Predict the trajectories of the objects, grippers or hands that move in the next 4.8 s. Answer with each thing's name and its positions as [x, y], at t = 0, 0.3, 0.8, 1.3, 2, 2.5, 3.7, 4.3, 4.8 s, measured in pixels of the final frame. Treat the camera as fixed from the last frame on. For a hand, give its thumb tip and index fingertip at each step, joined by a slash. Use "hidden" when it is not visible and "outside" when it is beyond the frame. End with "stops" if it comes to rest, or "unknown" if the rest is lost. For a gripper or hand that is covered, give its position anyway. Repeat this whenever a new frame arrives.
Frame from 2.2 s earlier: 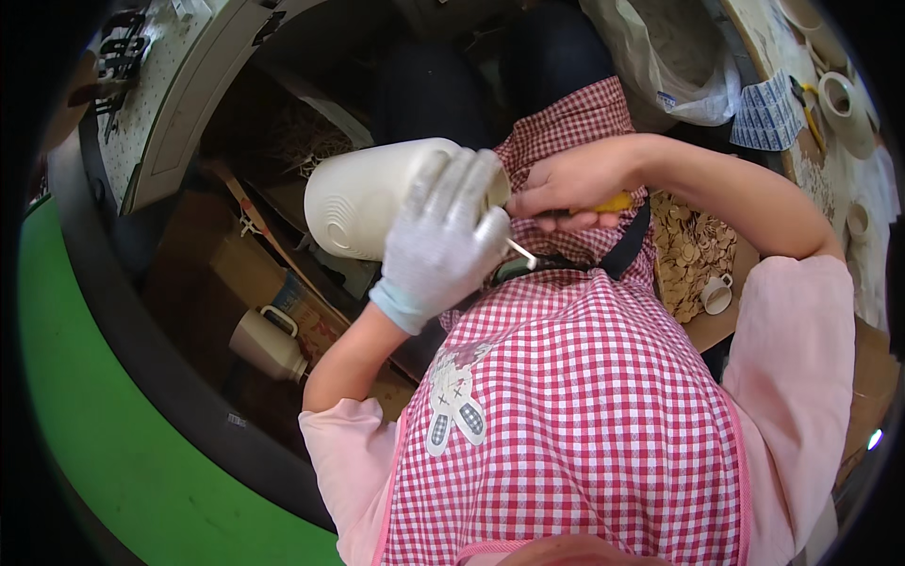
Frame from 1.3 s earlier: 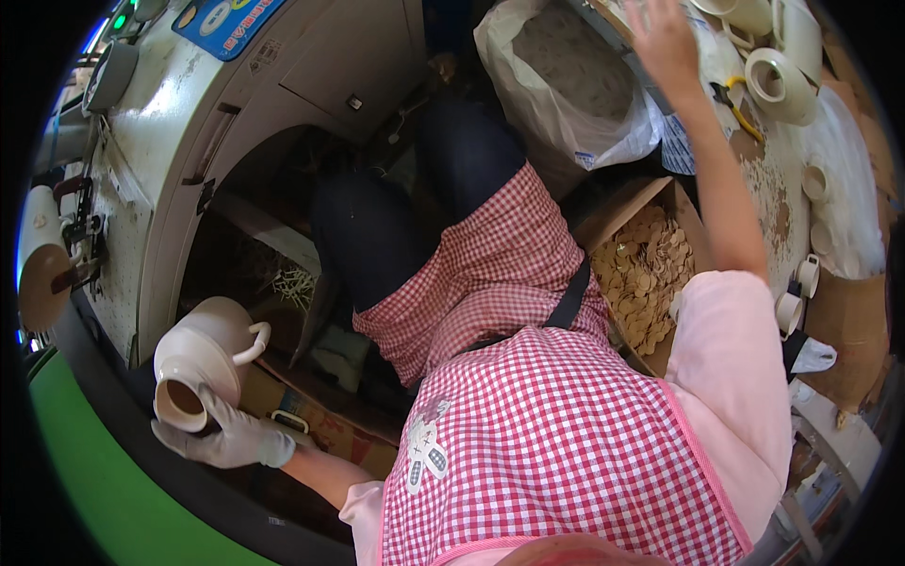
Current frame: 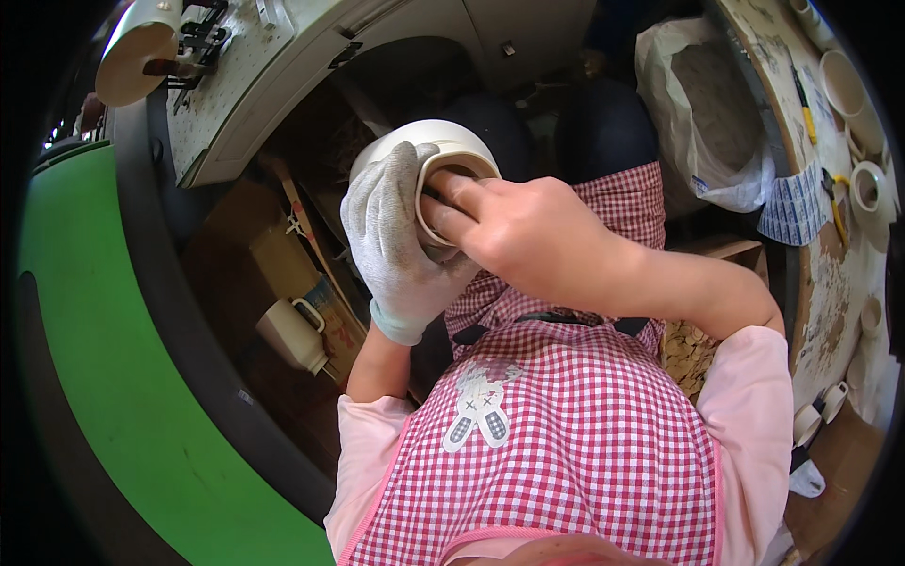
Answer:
cream plastic jug shell: [428, 173] [423, 178] [534, 129] [529, 155] [545, 150] [542, 143] [541, 131] [532, 148] [525, 151]
yellow and black knife: [803, 102] [803, 102] [803, 102] [803, 102] [803, 102] [803, 102] hidden hidden [582, 194]
small gold disc: hidden hidden hidden hidden [577, 214] [560, 197] [534, 175] [508, 171] [508, 180]
left hand: [481, 221]/[411, 153] [501, 242]/[429, 165] [355, 217]/[448, 235] [474, 218]/[487, 185] [506, 206]/[530, 180] [526, 208]/[545, 184] [515, 215]/[533, 175] [506, 212]/[501, 176] [497, 200]/[501, 175]
right hand: [476, 236]/[441, 203] [497, 231]/[486, 221] outside/[595, 18] [712, 285]/[710, 281] [604, 216]/[588, 196] [570, 200]/[573, 204] [536, 153]/[590, 145] [800, 87]/[799, 69] [582, 218]/[561, 167]

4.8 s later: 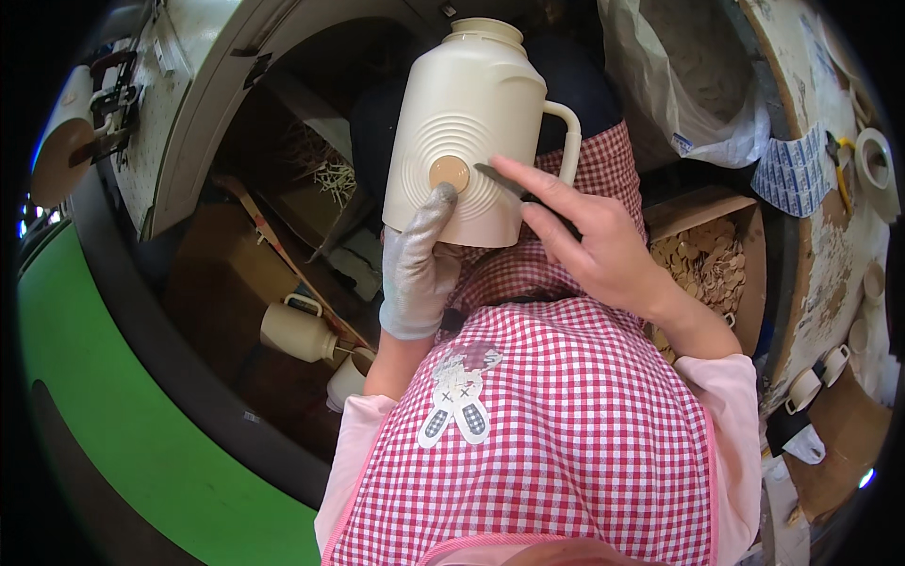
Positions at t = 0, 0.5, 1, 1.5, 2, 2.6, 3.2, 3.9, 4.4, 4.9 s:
cream plastic jug shell: [464, 139] [466, 138] [460, 147] [457, 166] [456, 163] [457, 155] [463, 161] [478, 142] [372, 159] [149, 254]
yellow and black knife: [526, 195] [524, 210] [543, 184] [525, 225] hidden hidden hidden [818, 83] stops
small gold disc: [448, 175] [448, 175] [452, 179] [465, 165] [479, 152] [477, 110] [474, 126] [447, 189] [355, 229] [156, 318]
left hand: [436, 203]/[442, 168] [437, 212]/[443, 175] [462, 191]/[451, 156] [482, 227]/[474, 177] [468, 206]/[474, 166] [486, 175]/[503, 161] [481, 196]/[496, 166] [452, 212]/[444, 148] [342, 246]/[339, 184] [202, 311]/[197, 283]
right hand: [535, 214]/[503, 158] [530, 226]/[495, 178] [545, 202]/[518, 142] [533, 212]/[490, 169] [537, 207]/[486, 169] [544, 190]/[504, 140] [532, 189]/[490, 142] outside outside/[393, 1] unknown

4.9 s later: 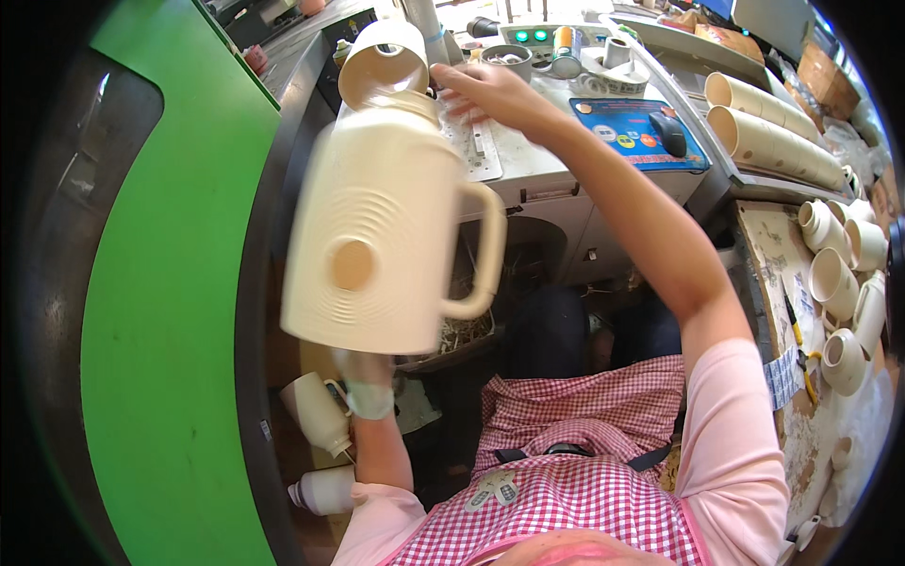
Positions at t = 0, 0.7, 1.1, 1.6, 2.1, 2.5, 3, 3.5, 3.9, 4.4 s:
cream plastic jug shell: [379, 226] [361, 55] [371, 70] [380, 68] stops
cream plastic jug shell: [385, 62] [622, 101] [690, 163] [782, 271] [797, 285] [820, 142] hidden hidden hidden [713, 99]
small gold disc: [352, 265] hidden hidden hidden hidden hidden [423, 58] stops
left hand: [356, 308]/[355, 288] [321, 67]/[323, 68] [331, 82]/[333, 88] [378, 208]/[376, 192] [562, 347]/[566, 334] [560, 342]/[565, 334] [559, 342]/[567, 335] [559, 346]/[564, 341] [554, 346]/[559, 343] [557, 343]/[565, 336]
right hand: [433, 71]/[442, 95] [657, 145]/[639, 140] [717, 228]/[702, 224] [779, 328]/[769, 315] [787, 361]/[781, 348] [797, 140]/[786, 132] [715, 68]/[709, 75] [700, 59]/[701, 61] [693, 63]/[699, 67] [715, 80]/[723, 81]

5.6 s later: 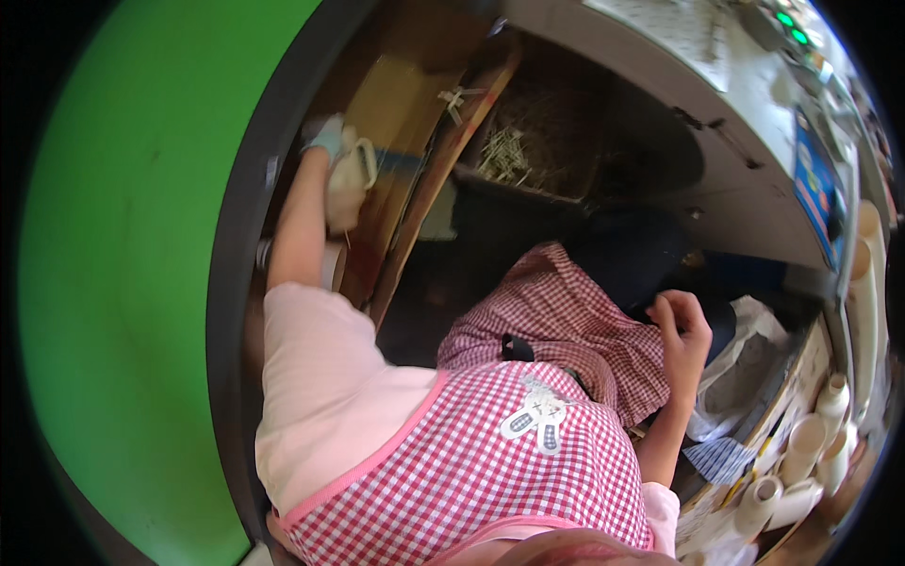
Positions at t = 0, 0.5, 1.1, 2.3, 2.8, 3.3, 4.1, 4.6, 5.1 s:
cream plastic jug shell: [346, 181] [671, 268] [636, 371] [601, 209] [627, 238] [623, 227] [599, 192] [624, 228] [667, 270]
yellow and black knife: [782, 443] [782, 443] [782, 443] [770, 404] [672, 354] [676, 364] [777, 435] stops
left hand: [348, 148]/[341, 130] [618, 354]/[632, 332] [656, 386]/[671, 376] [608, 279]/[574, 235] [626, 327]/[626, 317] [631, 289]/[627, 266] [659, 179]/[604, 64] [676, 280]/[654, 143] [667, 328]/[719, 283]
right hand: [661, 304]/[661, 302] [762, 287]/[741, 246] [749, 351]/[728, 293] [791, 391]/[783, 378] [657, 359]/[656, 359] [667, 335]/[651, 362] [741, 360]/[745, 352] [724, 366]/[727, 370] [673, 333]/[685, 304]

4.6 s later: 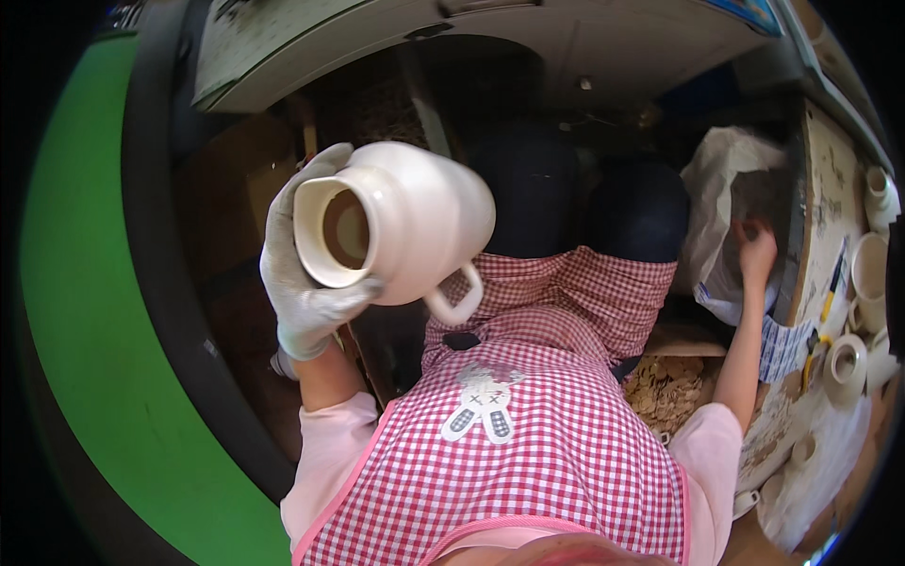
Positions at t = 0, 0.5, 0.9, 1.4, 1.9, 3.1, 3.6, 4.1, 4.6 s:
cream plastic jug shell: [399, 224] [479, 241] [478, 250] [598, 206] [546, 218] [573, 214] [553, 169] [533, 150] [540, 179]
left hand: [391, 285]/[318, 160] [511, 289]/[489, 225] [512, 302]/[497, 237] [400, 228]/[449, 256] [470, 236]/[500, 200] [505, 212]/[532, 195] [457, 184]/[485, 152] [436, 167]/[474, 142] [454, 195]/[480, 163]
right hand: [739, 221]/[746, 223] [496, 304]/[466, 277] [508, 297]/[494, 291] [770, 135]/[728, 136] [831, 82]/[841, 97] [855, 431]/[858, 421] unknown

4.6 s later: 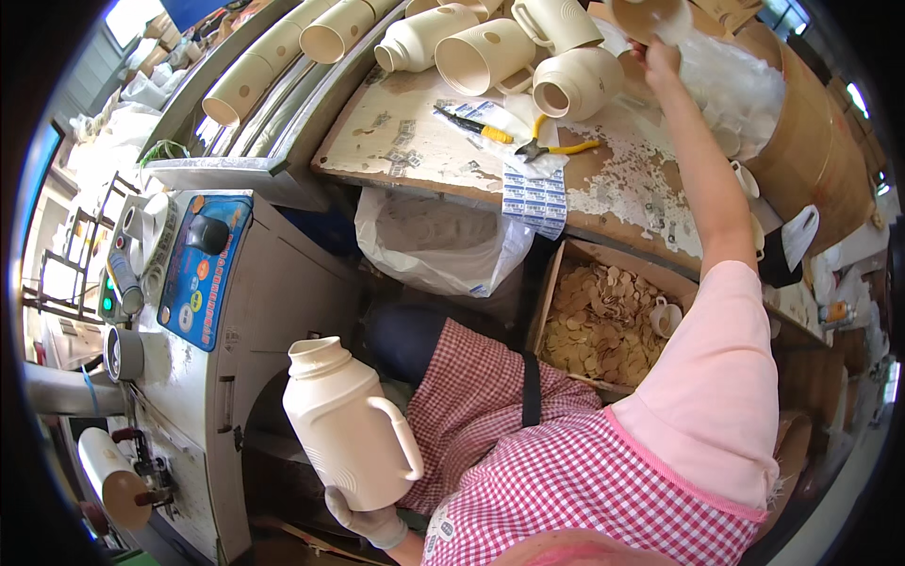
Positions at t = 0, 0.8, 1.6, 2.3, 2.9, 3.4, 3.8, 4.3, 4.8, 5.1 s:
cream plastic jug shell: [113, 477] [113, 477] [113, 477] [113, 477] [113, 477] [113, 477] [83, 443] [295, 43] [326, 51] [321, 48]
cream plastic jug shell: [346, 427] [291, 407] [310, 447] [347, 441] [335, 490] [350, 478] [346, 467] [323, 454] [322, 446] [320, 437]
cream plastic jug shell: [332, 37] [341, 36] [543, 11] [689, 76] [656, 99] [651, 116] stops
left hand: [329, 489]/[327, 459] [283, 440]/[299, 404] [310, 501]/[301, 469] [339, 511]/[335, 473] [341, 541]/[328, 496] [363, 522]/[352, 490] [357, 519]/[350, 486] [322, 513]/[322, 481] [314, 494]/[319, 470] [308, 471]/[315, 451]
right hand: [646, 26]/[634, 30] [344, 29]/[365, 15] outside [651, 74]/[647, 72] [638, 77]/[632, 75] [125, 453]/[133, 404] [101, 425]/[102, 420] [324, 39]/[333, 31] [347, 35]/[362, 26] [335, 37]/[349, 18]

